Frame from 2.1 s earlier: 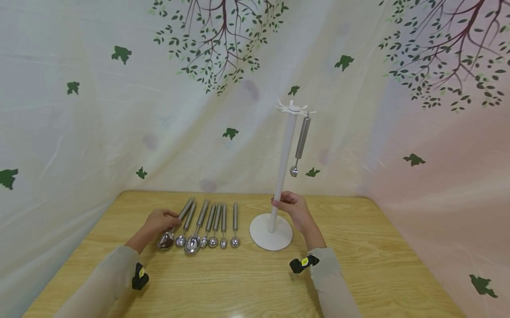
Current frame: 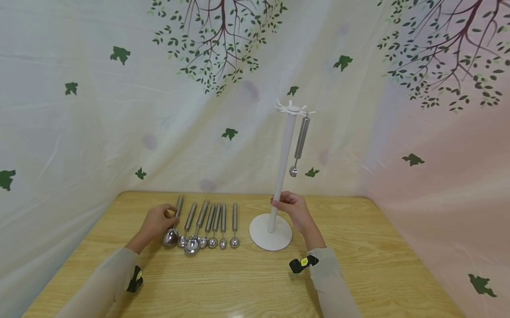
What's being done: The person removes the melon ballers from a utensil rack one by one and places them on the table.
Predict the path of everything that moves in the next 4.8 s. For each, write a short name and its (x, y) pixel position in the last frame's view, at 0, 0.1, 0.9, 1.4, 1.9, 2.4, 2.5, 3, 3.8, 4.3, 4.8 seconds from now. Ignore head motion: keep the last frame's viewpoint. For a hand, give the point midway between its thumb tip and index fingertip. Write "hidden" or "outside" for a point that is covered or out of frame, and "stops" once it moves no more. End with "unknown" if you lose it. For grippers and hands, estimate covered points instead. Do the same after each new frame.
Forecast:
small steel melon baller: (300, 146) (300, 146) (300, 146) (300, 146) (300, 146) (300, 146) (294, 150) (297, 150) (301, 150) (303, 145) (281, 151)
left hand: (178, 216) (178, 215) (231, 178) (281, 159) (292, 155) (291, 155) (292, 155) (296, 154) (300, 151) (302, 148) (281, 154)

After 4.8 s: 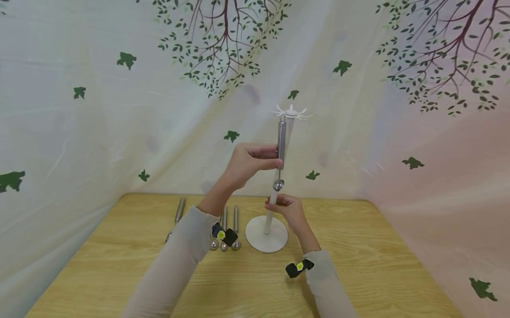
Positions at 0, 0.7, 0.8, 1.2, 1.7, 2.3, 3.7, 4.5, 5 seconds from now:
small steel melon baller: (281, 153) (231, 179) (223, 186) (202, 200) (178, 206) (167, 209) (163, 216) stops
left hand: (281, 156) (232, 182) (225, 186) (203, 200) (180, 205) (169, 206) (165, 211) stops

